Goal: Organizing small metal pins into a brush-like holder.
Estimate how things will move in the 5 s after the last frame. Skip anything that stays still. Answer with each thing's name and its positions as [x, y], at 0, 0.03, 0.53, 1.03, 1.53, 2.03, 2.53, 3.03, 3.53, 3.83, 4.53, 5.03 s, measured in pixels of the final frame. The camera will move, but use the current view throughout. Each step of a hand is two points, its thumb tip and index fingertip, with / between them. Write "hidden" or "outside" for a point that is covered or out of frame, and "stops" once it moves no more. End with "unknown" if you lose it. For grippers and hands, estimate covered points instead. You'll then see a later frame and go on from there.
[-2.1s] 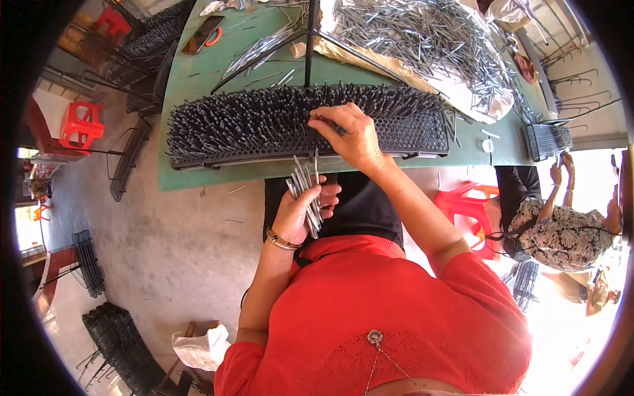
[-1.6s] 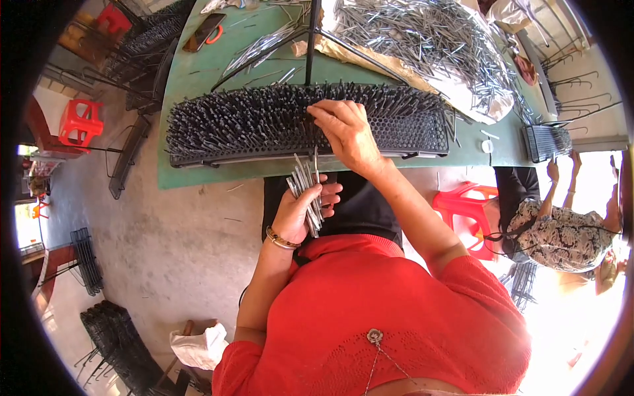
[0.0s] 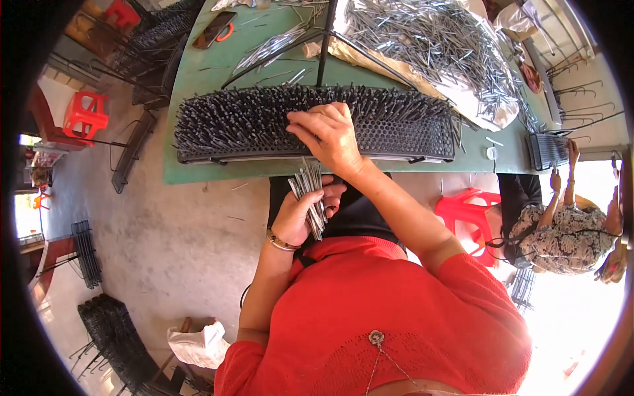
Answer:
bundle of thin metal pins: [311, 199] [311, 199] [309, 194] [308, 197] [307, 200] [307, 200] [303, 196] [312, 210] [310, 227] [300, 212] [311, 209] [305, 205]
left hand: [319, 189]/[329, 179] [319, 190]/[329, 179] [317, 185]/[327, 171] [315, 182]/[323, 173] [315, 187]/[321, 182] [313, 186]/[320, 183] [311, 184]/[321, 179] [323, 201]/[330, 194] [320, 224]/[327, 218] [312, 204]/[319, 197] [321, 202]/[328, 192] [314, 197]/[321, 186]
right hand: [296, 128]/[295, 113] [295, 130]/[294, 116] [315, 162]/[315, 158] [322, 147]/[321, 146] [320, 112]/[321, 105] [311, 131]/[311, 123] [320, 142]/[320, 131] [312, 125]/[312, 111] [301, 131]/[302, 121] [297, 144]/[295, 133] [311, 121]/[316, 109] [304, 127]/[309, 118]

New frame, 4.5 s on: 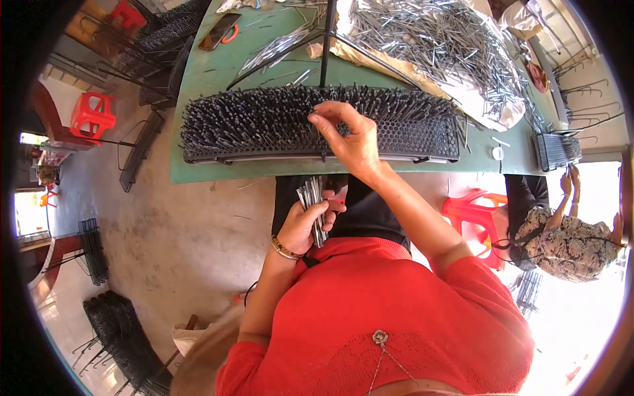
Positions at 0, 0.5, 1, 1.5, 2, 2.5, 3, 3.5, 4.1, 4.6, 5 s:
bundle of thin metal pins: [315, 209] [309, 205] [303, 200] [317, 201] [322, 205] [322, 202] [329, 197] [340, 199] [346, 199] [348, 189] [361, 191]
left hand: [324, 202]/[332, 192] [317, 197]/[325, 186] [312, 191]/[319, 180] [325, 188]/[336, 181] [329, 193]/[339, 185] [334, 197]/[338, 181] [342, 186]/[349, 176] [351, 188]/[360, 180] [358, 193]/[368, 181] [361, 181]/[371, 170] [375, 184]/[384, 174]
right hand: [314, 121]/[318, 109] [307, 127]/[311, 118] [307, 148]/[311, 133] [338, 136]/[338, 131] [329, 119]/[327, 107] [324, 140]/[319, 127] [344, 153]/[341, 151] [372, 104]/[374, 97] [366, 116]/[370, 108] [362, 145]/[363, 137] [374, 151]/[370, 154]

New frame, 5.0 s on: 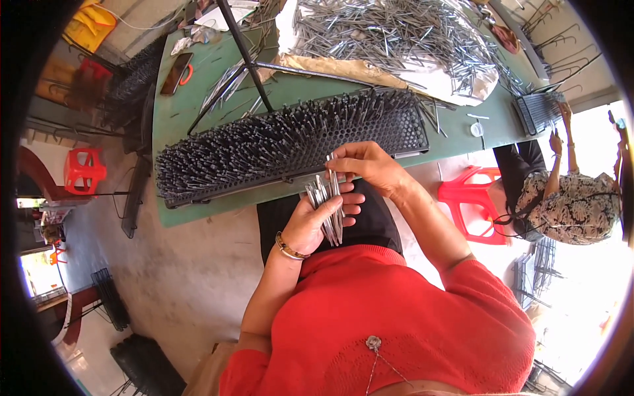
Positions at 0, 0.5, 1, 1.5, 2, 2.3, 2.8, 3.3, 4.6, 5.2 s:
right hand: [331, 164]/[329, 168] [340, 112]/[340, 107] [329, 119]/[332, 110] [328, 133]/[323, 123] [330, 177]/[330, 175] [346, 141]/[345, 146] [353, 107]/[357, 100] [346, 121]/[348, 110] [347, 126]/[344, 110] [349, 128]/[342, 111]

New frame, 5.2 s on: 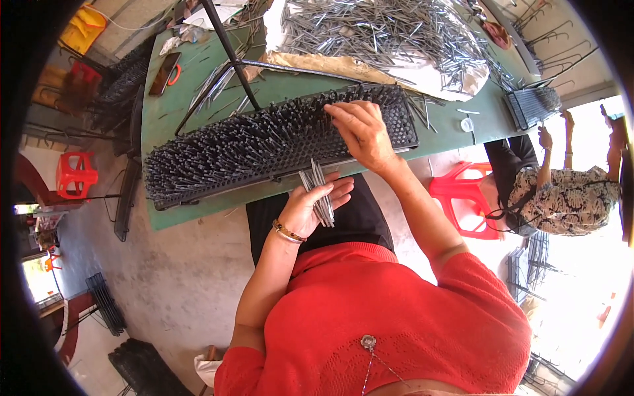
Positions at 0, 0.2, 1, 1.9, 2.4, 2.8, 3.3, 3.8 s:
bundle of thin metal pins: [318, 194] [317, 191] [314, 198] [314, 207] [314, 205] [315, 206] [319, 210] [319, 211]
left hand: [329, 184]/[341, 174] [329, 184]/[342, 172] [316, 177]/[333, 171] [323, 190]/[336, 186] [322, 191]/[333, 183] [322, 186]/[332, 187] [330, 192]/[338, 188] [324, 202]/[332, 192]
right hand: [337, 125]/[330, 107] [334, 146]/[332, 134] [330, 132]/[329, 131] [317, 116]/[319, 104] [311, 132]/[306, 119] [309, 137]/[303, 127] [339, 119]/[337, 112] [329, 130]/[323, 120]

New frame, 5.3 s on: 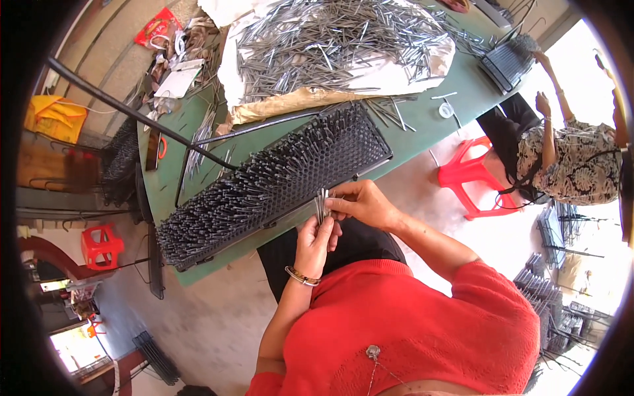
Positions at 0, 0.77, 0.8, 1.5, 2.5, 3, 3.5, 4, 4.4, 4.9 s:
bundle of thin metal pins: [323, 208] [337, 183] [337, 183] [340, 195] [339, 189] [339, 191] [341, 192] [342, 191] [341, 183] [329, 141]
left hand: [331, 219]/[338, 218] [335, 189]/[348, 190] [335, 190]/[349, 191] [349, 204]/[352, 195] [345, 197]/[353, 185] [347, 202]/[354, 191] [350, 205]/[355, 193] [349, 204]/[357, 193] [345, 200]/[357, 189] [350, 208]/[353, 192]
right hand: [329, 204]/[327, 204] [348, 158]/[346, 162] [348, 160]/[346, 163] [358, 115]/[357, 105] [345, 158]/[348, 153] [353, 124]/[353, 121] [343, 125]/[341, 115] [340, 140]/[333, 130] [340, 175]/[337, 172] [335, 132]/[332, 124]

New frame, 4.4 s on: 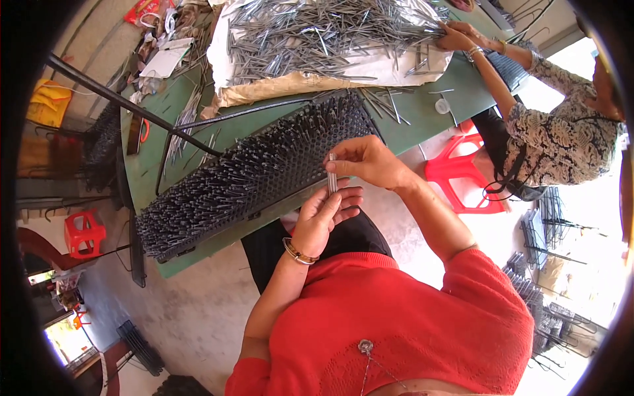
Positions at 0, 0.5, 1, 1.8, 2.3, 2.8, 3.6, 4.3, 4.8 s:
bundle of thin metal pins: [332, 175] [321, 131] hidden hidden hidden hidden hidden hidden hidden
left hand: [335, 193]/[347, 182] [340, 201]/[343, 184] stops
right hand: [331, 166]/[327, 164] [328, 121]/[326, 112] [326, 119]/[323, 111] [330, 119]/[329, 110] [330, 123]/[328, 114] [337, 117]/[336, 110] [323, 131]/[318, 120] [385, 102]/[386, 92] [388, 112]/[388, 108]

